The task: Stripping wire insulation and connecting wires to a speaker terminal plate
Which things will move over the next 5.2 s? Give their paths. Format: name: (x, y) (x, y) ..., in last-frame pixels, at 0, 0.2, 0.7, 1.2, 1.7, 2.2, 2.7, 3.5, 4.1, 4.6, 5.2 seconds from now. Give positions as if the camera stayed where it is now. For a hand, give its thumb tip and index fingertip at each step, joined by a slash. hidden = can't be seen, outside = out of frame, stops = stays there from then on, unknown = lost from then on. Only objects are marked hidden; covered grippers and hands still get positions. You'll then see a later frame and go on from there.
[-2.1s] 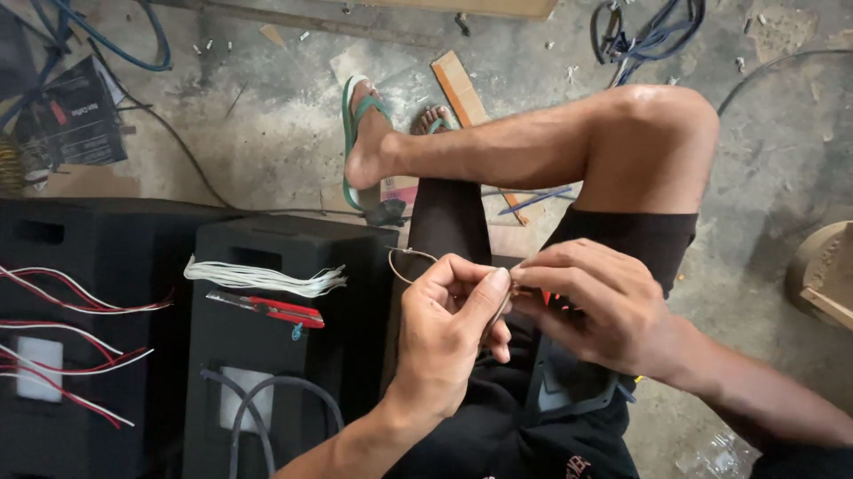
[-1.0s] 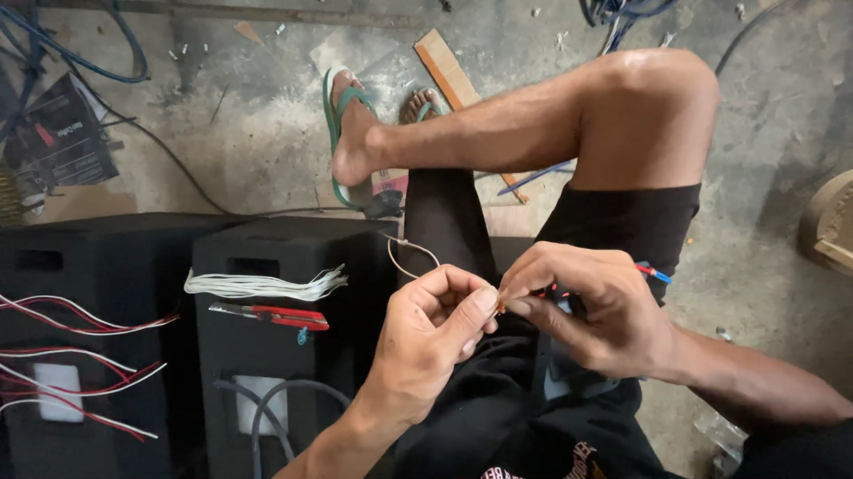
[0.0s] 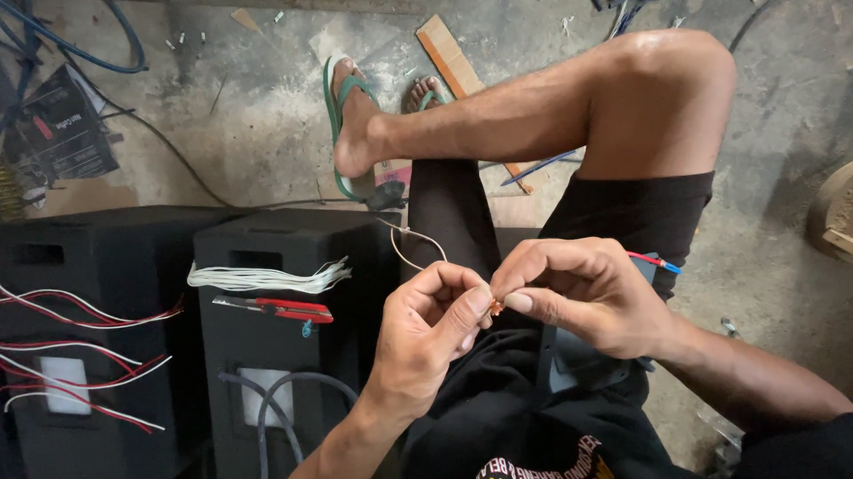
thin beige two-strand wire: (426, 265) (426, 265) (437, 263) (444, 273) (443, 258) (403, 267) (369, 275) (375, 273) (377, 251) (377, 259) (378, 265)
left hand: (481, 296)/(485, 300) (482, 297)/(486, 300) (497, 311)/(489, 292) (491, 302)/(501, 309) (458, 302)/(457, 286) (481, 310)/(476, 308) (462, 291)/(464, 288) (467, 312)/(472, 306) (464, 288)/(464, 284) (470, 292)/(459, 302) (475, 296)/(461, 317)
right hand: (517, 305)/(505, 305) (513, 298)/(507, 299) (518, 300)/(517, 305) (505, 295)/(506, 295) (512, 292)/(511, 288) (501, 295)/(499, 290) (492, 291)/(491, 291) (493, 292)/(493, 289) (525, 283)/(487, 286) (517, 295)/(468, 278) (511, 291)/(510, 288)

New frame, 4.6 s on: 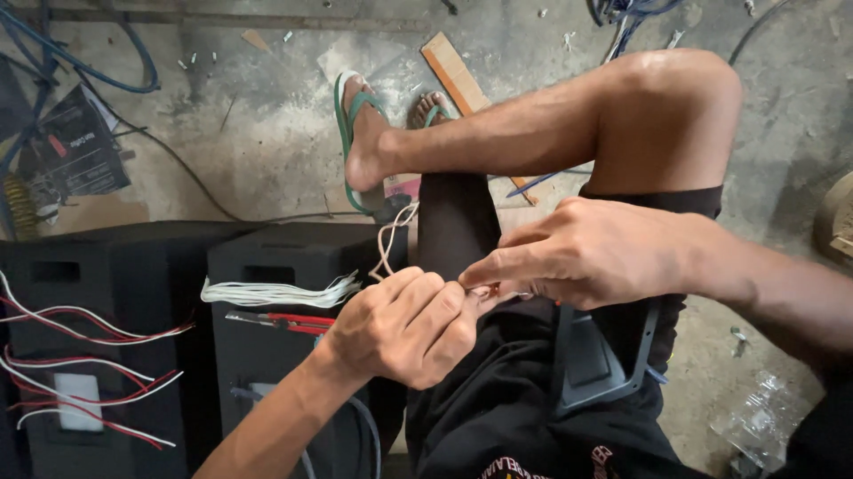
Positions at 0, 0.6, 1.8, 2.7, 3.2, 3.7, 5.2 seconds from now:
thin beige two-strand wire: (384, 259) (385, 266) (417, 261) (398, 265) (399, 266) (398, 255) (394, 259)
left hand: (476, 292)/(465, 302) (481, 296)/(468, 316) (484, 288)/(504, 310) (487, 296)/(502, 282) (483, 289)/(484, 299) (455, 281)/(458, 298) (474, 287)/(466, 254)
right hand: (522, 294)/(473, 278) (516, 290)/(515, 287) (518, 291)/(533, 280) (521, 288)/(514, 282) (513, 304)/(510, 295) (486, 314)/(467, 292) (506, 277)/(497, 274)

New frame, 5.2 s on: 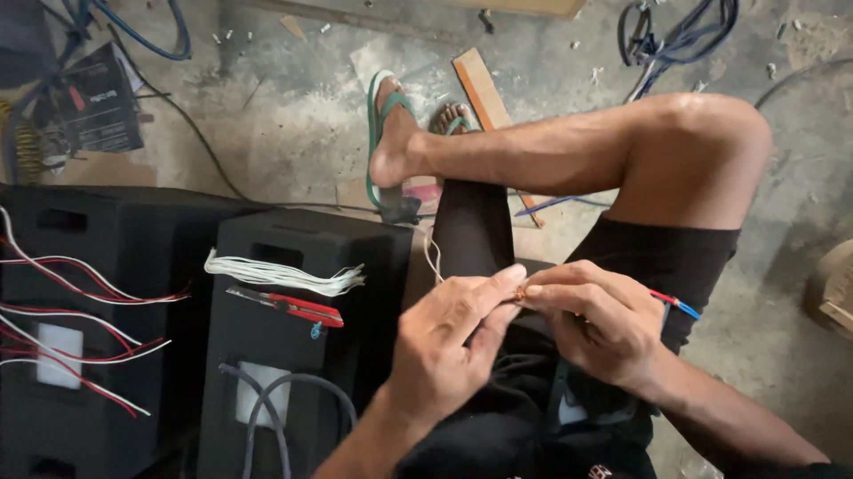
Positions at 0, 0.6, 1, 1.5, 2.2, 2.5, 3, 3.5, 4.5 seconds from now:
thin beige two-strand wire: (436, 269) (432, 267) (420, 271) (479, 299) (418, 268) (409, 266) (418, 282) (420, 272) (468, 304)
left hand: (513, 306)/(514, 273) (490, 311)/(506, 283) (477, 311)/(474, 313) (469, 303)/(474, 315) (483, 289)/(492, 288) (470, 308)/(470, 300) (461, 310)/(481, 319) (476, 294)/(476, 285) (466, 299)/(468, 303)
right hand: (540, 301)/(535, 297) (524, 304)/(519, 298) (507, 319)/(499, 305) (494, 296)/(492, 297) (495, 296)/(497, 300) (496, 313)/(484, 308) (488, 301)/(486, 309) (497, 300)/(498, 294) (481, 299)/(483, 299)

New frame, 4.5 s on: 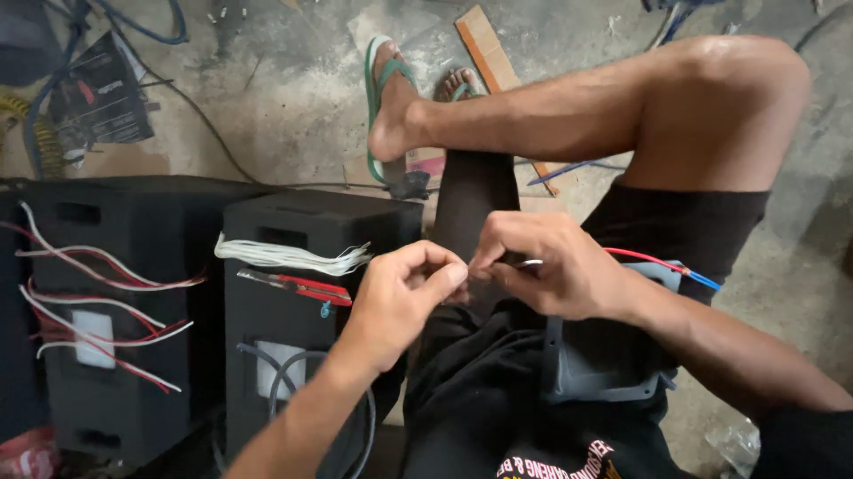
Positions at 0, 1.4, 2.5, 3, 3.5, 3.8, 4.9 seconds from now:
thin beige two-strand wire: (467, 277) (467, 252) (370, 279) (378, 278) (381, 272) (388, 281) (393, 295)
left hand: (464, 271)/(467, 275) (470, 249)/(467, 247) (448, 275)/(463, 268) (455, 272)/(459, 280) (461, 322)/(468, 323) (461, 317)/(476, 323) (465, 328)/(468, 351)
right hand: (478, 271)/(480, 272) (481, 253)/(479, 251) (473, 280)/(480, 279) (478, 269)/(477, 270) (469, 298)/(468, 304) (469, 308)/(475, 306) (505, 329)/(480, 303)

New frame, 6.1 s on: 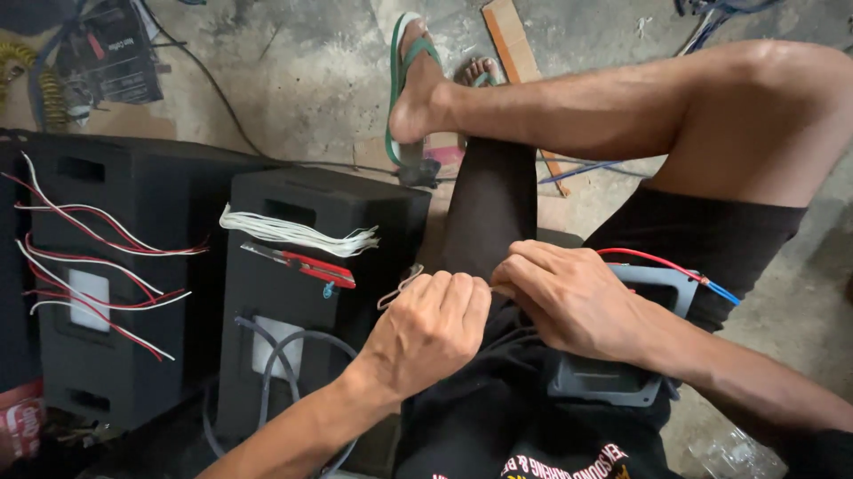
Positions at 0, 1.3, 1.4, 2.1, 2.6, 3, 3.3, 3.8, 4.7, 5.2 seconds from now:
thin beige two-strand wire: (400, 289) (450, 338) (450, 338) (409, 276) (427, 262) (464, 290) (430, 257) (436, 251) (477, 263) (477, 299)
left hand: (472, 292)/(474, 282) (480, 304)/(484, 318) (480, 305)/(482, 319) (472, 319)/(480, 313) (476, 301)/(483, 290) (480, 296)/(479, 265) (488, 282)/(485, 270) (483, 262)/(485, 251) (461, 255)/(470, 249) (472, 301)/(472, 317)
right hand: (505, 294)/(503, 285) (493, 300)/(493, 309) (495, 299)/(490, 310) (506, 314)/(487, 300) (500, 290)/(492, 287) (500, 278)/(505, 281) (500, 272)/(505, 278) (498, 273)/(492, 265) (487, 263)/(480, 260) (502, 306)/(487, 298)

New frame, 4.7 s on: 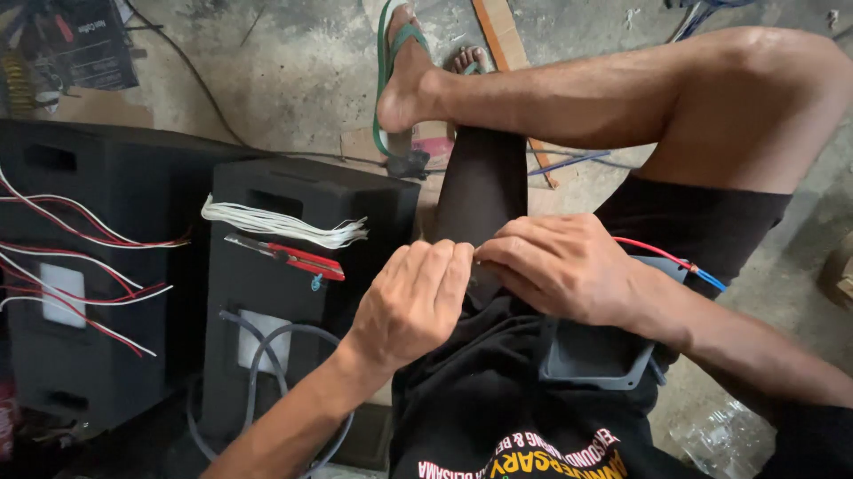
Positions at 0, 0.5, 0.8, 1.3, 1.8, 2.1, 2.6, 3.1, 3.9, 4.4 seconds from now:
thin beige two-strand wire: (475, 255) (474, 292) (477, 298) (406, 258) (389, 252) (407, 239) (405, 234) (476, 289) (410, 246) (395, 257)
black speaker terminal plate with attached leads: (608, 327) (608, 327) (608, 327) (608, 327) (608, 327) (608, 327) (578, 312) (570, 314) (575, 323) (576, 341)
short white lead wire: hidden hidden hidden (501, 294) (503, 280) (504, 272) (505, 260) (499, 269) (492, 261) (464, 280)
left hand: (458, 248)/(467, 241) (468, 294)/(469, 310) (478, 290)/(479, 305) (479, 304)/(488, 314) (478, 288)/(469, 291) (464, 269)/(465, 278) (480, 291)/(476, 291) (485, 300)/(472, 302) (478, 311)/(465, 245) (454, 291)/(454, 276)
right hand: (485, 255)/(477, 252) (501, 300)/(485, 291) (503, 310)/(493, 299) (516, 290)/(505, 284) (504, 278)/(492, 276) (494, 257)/(488, 261) (521, 235)/(524, 220) (504, 265)/(503, 240) (502, 261)/(505, 262) (488, 291)/(468, 264)

